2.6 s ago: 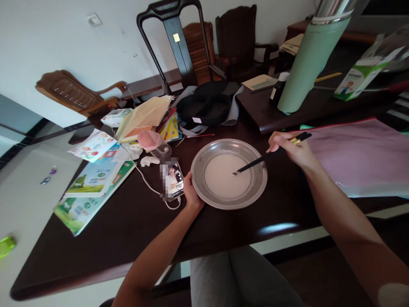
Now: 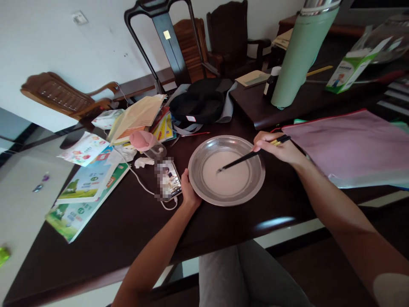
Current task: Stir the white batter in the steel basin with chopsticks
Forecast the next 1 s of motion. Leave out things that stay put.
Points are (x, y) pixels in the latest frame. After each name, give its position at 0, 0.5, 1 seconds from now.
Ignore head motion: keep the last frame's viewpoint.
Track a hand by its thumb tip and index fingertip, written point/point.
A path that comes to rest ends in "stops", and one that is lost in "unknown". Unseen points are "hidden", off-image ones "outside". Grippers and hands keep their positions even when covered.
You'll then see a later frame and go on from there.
pair of black chopsticks with gold bands: (254, 153) (268, 148) (266, 155)
right hand: (257, 142)/(257, 152) (265, 133)/(265, 147) (262, 138)/(264, 153)

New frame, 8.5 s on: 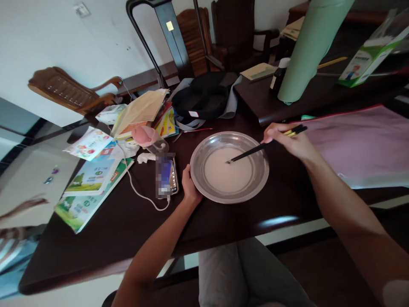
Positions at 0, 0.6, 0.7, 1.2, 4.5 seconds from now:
pair of black chopsticks with gold bands: (267, 144) (263, 154) (265, 145) (272, 146) (258, 154)

